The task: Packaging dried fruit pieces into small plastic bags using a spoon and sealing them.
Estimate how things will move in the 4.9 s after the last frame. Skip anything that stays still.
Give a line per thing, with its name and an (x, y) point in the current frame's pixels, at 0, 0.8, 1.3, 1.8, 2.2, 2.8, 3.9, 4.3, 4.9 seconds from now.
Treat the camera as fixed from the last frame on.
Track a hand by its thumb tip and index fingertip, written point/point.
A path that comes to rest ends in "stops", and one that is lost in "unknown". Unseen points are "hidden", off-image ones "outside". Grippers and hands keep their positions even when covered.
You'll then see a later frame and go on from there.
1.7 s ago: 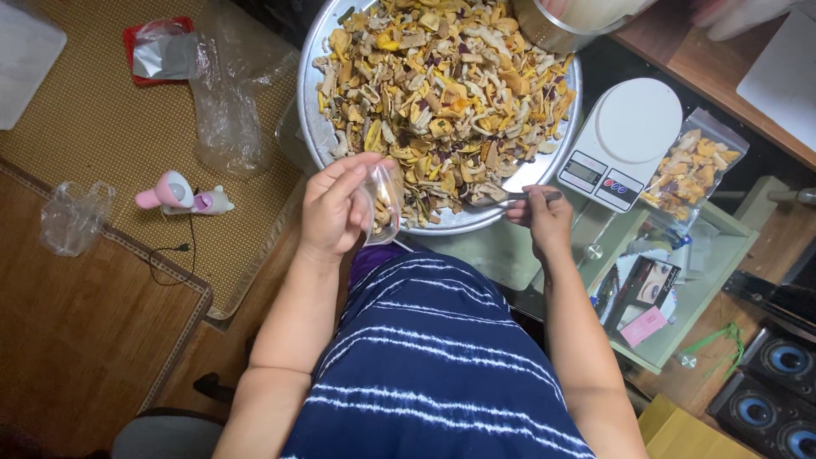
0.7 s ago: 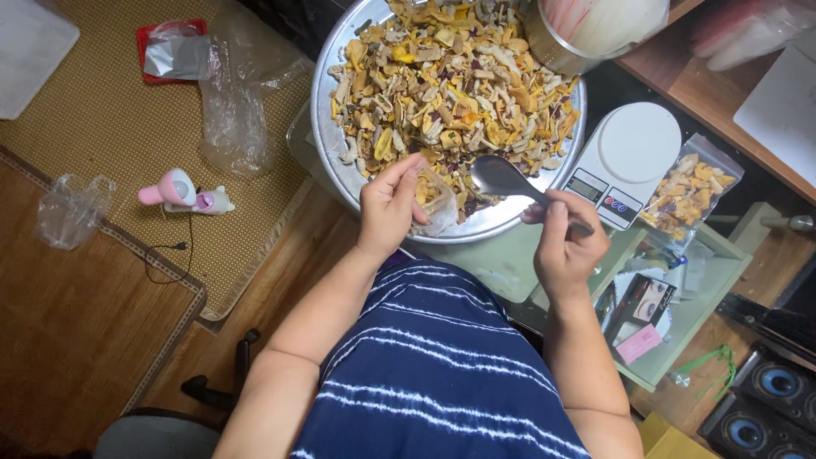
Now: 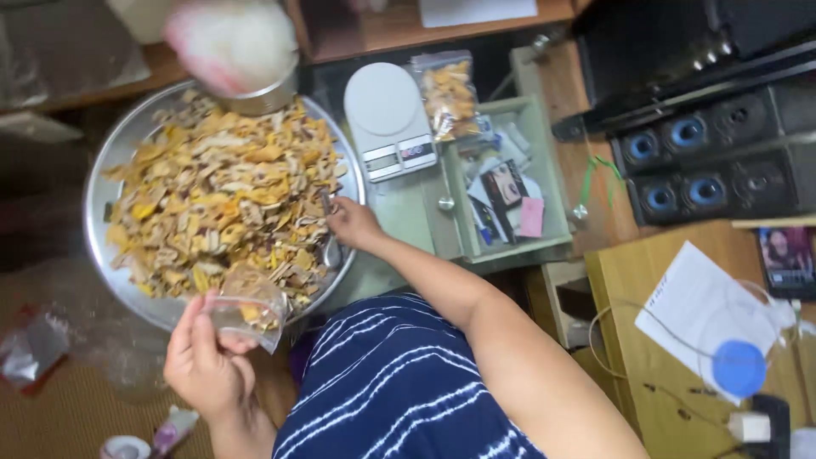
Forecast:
clear zip bag of dried fruit with red seal line: (250, 310) (318, 247) (317, 278) (322, 291) (346, 290) (351, 297) (349, 302) (347, 303) (334, 302)
left hand: (199, 320)/(197, 299) (294, 254)/(279, 216) (284, 288)/(271, 239) (294, 271)/(316, 271) (318, 266)/(336, 273) (341, 279)/(341, 264) (344, 290)/(343, 279) (340, 305)/(326, 276) (332, 304)/(333, 284)
right hand: (330, 219)/(332, 202) (346, 265)/(338, 235) (348, 252)/(337, 254) (358, 251)/(352, 243) (368, 268)/(370, 250) (362, 270)/(367, 259) (360, 288)/(366, 279) (362, 294)/(365, 282) (349, 298)/(347, 289)

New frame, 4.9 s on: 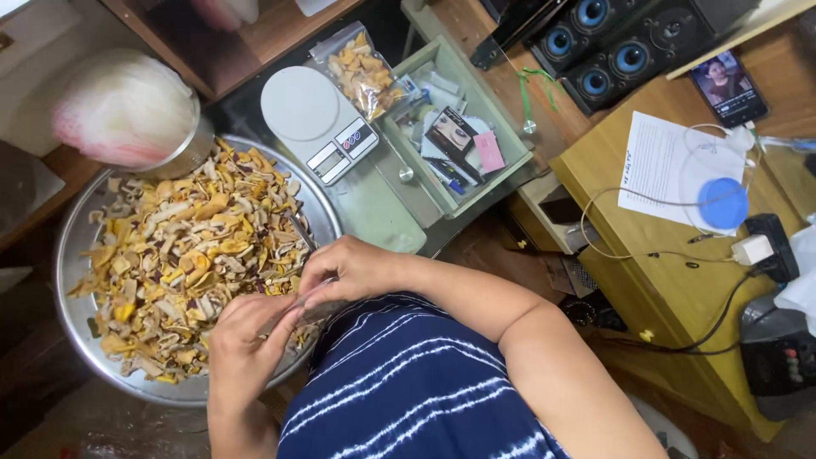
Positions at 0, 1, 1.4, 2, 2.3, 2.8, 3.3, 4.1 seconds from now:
clear zip bag of dried fruit with red seal line: (300, 314) (304, 311) (302, 299) (316, 295) stops
left hand: (299, 315)/(292, 297) (299, 316)/(298, 305) (300, 308)/(290, 290) (304, 301)/(300, 296) (311, 299)/(306, 289) (309, 296)/(308, 291) (309, 300)/(298, 282) (308, 299)/(308, 293)
right hand: (313, 305)/(308, 296) (317, 309)/(308, 301) (312, 303)/(309, 292) (328, 288)/(319, 284) stops

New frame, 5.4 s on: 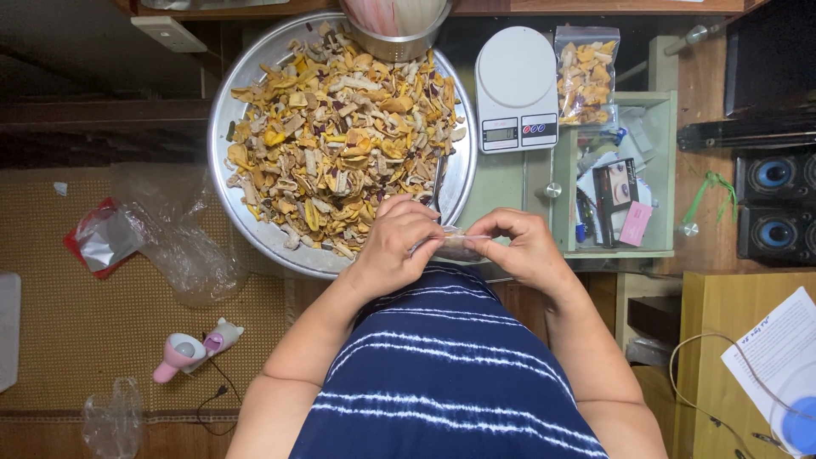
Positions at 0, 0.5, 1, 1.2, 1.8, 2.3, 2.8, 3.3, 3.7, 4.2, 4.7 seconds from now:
clear zip bag of dried fruit with red seal line: (455, 245) (458, 246) (456, 248) (452, 249) (453, 221) (548, 75) (517, 81) (516, 82) (551, 86) (439, 256) (436, 248)
left hand: (443, 241)/(442, 241) (446, 247)/(447, 235) (446, 247)/(450, 246) (441, 249)/(453, 223) (439, 252)/(447, 216) (384, 231)/(385, 219) (391, 241)/(393, 231) (387, 243)/(390, 235) (393, 225)/(391, 215) (409, 236)/(418, 223) (408, 244)/(415, 233)
right hand: (468, 245)/(469, 237) (470, 245)/(471, 238) (463, 249)/(464, 242) (467, 246)/(468, 239) (481, 197)/(481, 188) (559, 98)/(557, 98) (535, 143)/(522, 153) (518, 119)/(512, 127) (536, 92)/(535, 105) (462, 253)/(457, 254) (452, 249)/(451, 244)

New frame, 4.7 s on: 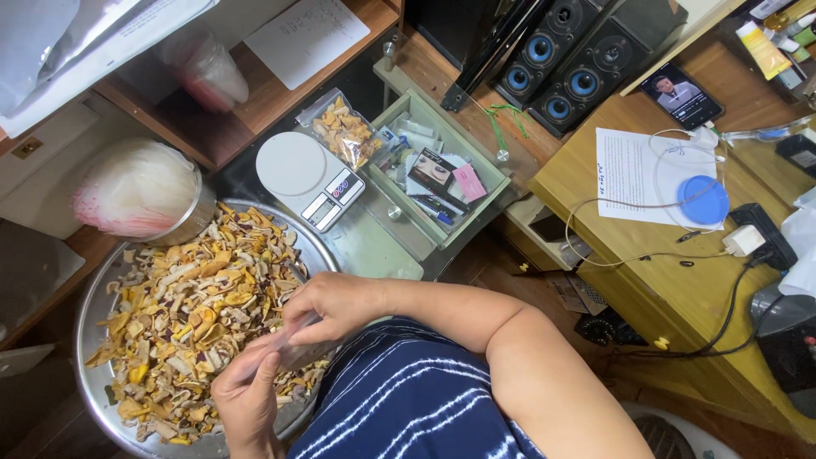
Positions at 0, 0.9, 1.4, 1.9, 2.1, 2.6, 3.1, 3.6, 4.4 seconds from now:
clear zip bag of dried fruit with red seal line: (293, 347) (296, 349) (265, 302) (298, 313) (304, 310) (313, 309) (305, 317) stops
left hand: (278, 361)/(275, 348) (319, 382)/(305, 333) (312, 331)/(280, 308) (316, 324)/(299, 308) (316, 324)/(300, 306) (314, 321)/(309, 307) (289, 321)/(292, 314) (276, 327)/(285, 318) (291, 326)/(288, 313)
right hand: (300, 339)/(299, 336) (293, 338)/(289, 338) (302, 318)/(298, 296) (339, 328)/(331, 304) (349, 330)/(334, 303) (331, 308)/(330, 294) (330, 331)/(323, 307) stops

